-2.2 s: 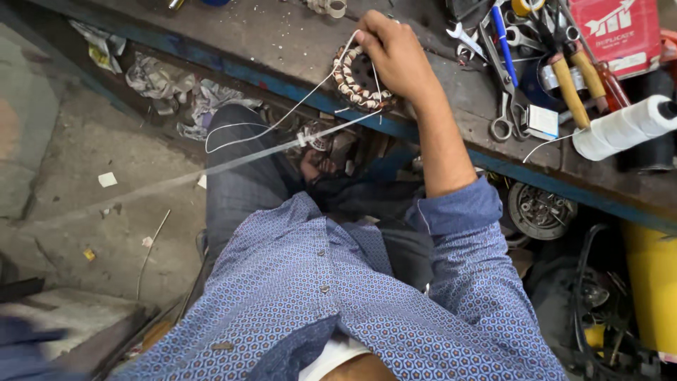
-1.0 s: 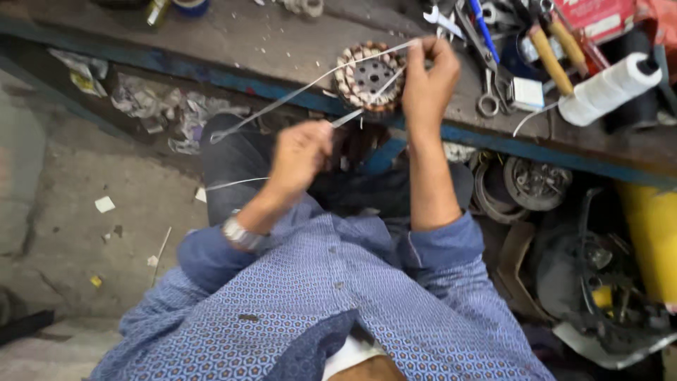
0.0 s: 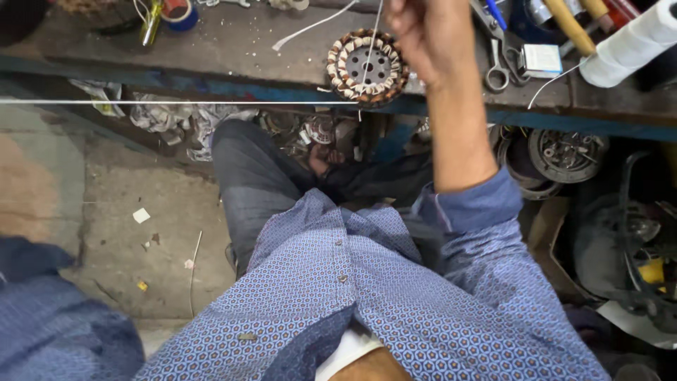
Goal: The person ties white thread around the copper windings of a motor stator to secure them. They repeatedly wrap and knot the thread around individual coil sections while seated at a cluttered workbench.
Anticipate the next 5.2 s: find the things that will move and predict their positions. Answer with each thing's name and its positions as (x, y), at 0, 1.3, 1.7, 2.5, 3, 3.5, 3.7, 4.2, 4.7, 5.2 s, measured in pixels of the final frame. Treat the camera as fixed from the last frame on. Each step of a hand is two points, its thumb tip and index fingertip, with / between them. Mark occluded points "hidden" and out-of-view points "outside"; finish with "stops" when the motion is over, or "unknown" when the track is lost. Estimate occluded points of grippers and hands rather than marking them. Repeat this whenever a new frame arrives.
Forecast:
length of white thread: (201, 103) (219, 111) (352, 104) (344, 107) (337, 101) (347, 83) (347, 83) (346, 93) stops
left hand: (67, 118)/(50, 124) (27, 92)/(60, 128) (349, 126)/(334, 92) (340, 104)/(337, 115) (329, 104)/(331, 112) (338, 68)/(337, 72) (341, 78)/(346, 64) (349, 91)/(347, 87) (338, 90)/(334, 82) (351, 59)/(346, 49)
right hand: outside (378, 35)/(380, 21) (349, 67)/(346, 59) (355, 68)/(352, 60) (354, 79)/(360, 74) (355, 80)/(352, 75) (358, 77)/(356, 67) (358, 80)/(358, 74) (361, 85)/(357, 78) (364, 96)/(357, 90)

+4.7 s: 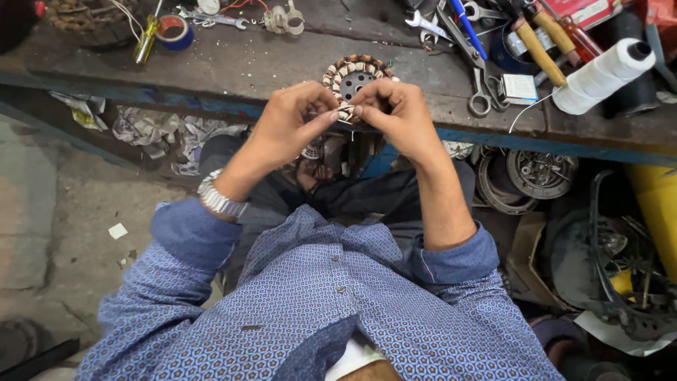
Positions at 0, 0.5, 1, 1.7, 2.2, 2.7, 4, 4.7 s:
length of white thread: (345, 113) (346, 115) (333, 128) (351, 118) stops
left hand: (336, 115)/(333, 107) (350, 86)/(345, 78) (344, 116)/(337, 107) (354, 126)/(349, 121) (353, 127)/(351, 118) (356, 133)/(355, 123) (348, 117)/(349, 108) (353, 120)/(347, 114)
right hand: (358, 110)/(354, 103) (360, 120)/(353, 115) (354, 118)/(354, 114) (358, 116)/(357, 112) stops

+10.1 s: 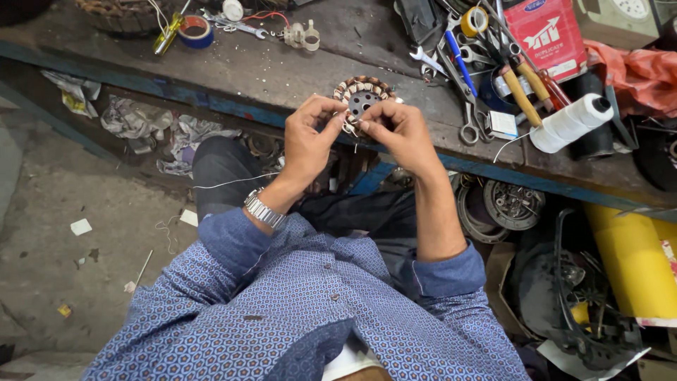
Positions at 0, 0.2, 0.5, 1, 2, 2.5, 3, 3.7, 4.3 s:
length of white thread: (351, 125) (354, 126) (356, 135) (353, 121) (362, 133) stops
left hand: (343, 115)/(345, 109) (349, 117)/(350, 110) (357, 126)/(359, 121) (355, 122)/(355, 107) (359, 140)/(357, 133) (360, 125)/(361, 115) (358, 130)/(356, 122) (354, 138)/(347, 132) (347, 141)/(340, 138)
right hand: (363, 126)/(363, 124) (364, 126)/(363, 124) (360, 130)/(365, 122) (361, 134)/(361, 130) (369, 132)/(369, 128) (368, 127)/(367, 117) (369, 128)/(367, 123) (370, 130)/(368, 126) (378, 131)/(377, 130)

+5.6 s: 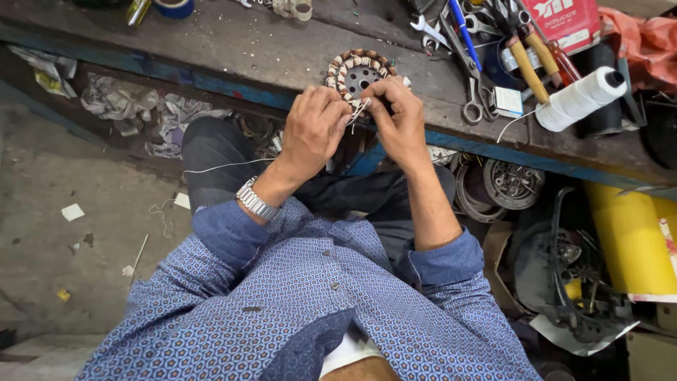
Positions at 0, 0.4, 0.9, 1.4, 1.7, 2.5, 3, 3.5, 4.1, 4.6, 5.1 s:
length of white thread: (358, 110) (355, 105) (346, 125) (350, 132) (340, 122) (348, 119) (356, 109) (344, 113) (352, 126) (349, 116) (347, 112)
left hand: (349, 118)/(346, 114) (346, 115)/(344, 107) (344, 144)/(339, 116) (349, 144)/(344, 143) (334, 131)/(328, 132) (338, 119)/(337, 128) (351, 117)/(355, 100) (331, 104)/(327, 103) (344, 126)/(348, 133) (336, 111)/(333, 130) (331, 106)/(333, 125)
right hand: (367, 99)/(368, 97) (364, 92)/(364, 89) (333, 156)/(332, 148) (346, 109)/(346, 98) (349, 107)/(355, 103) (353, 101)/(361, 100) (361, 103)/(365, 103) (361, 101)/(365, 99) (359, 98)/(364, 97) (362, 94)/(367, 90) (360, 96)/(363, 96)

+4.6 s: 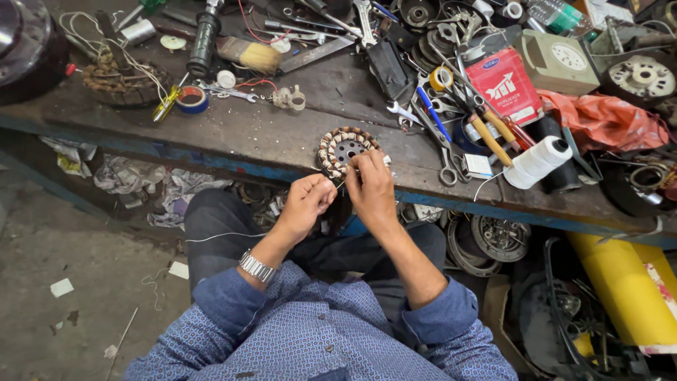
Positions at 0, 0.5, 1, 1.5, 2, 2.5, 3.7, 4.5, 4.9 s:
length of white thread: (340, 185) (337, 182) (330, 181) (338, 171) (340, 176) (343, 171) stops
left hand: (328, 181)/(326, 198) (323, 178)/(326, 194) (330, 188)/(324, 176) (337, 173)/(328, 170) (343, 172)/(341, 174) (343, 175)/(341, 172) stops

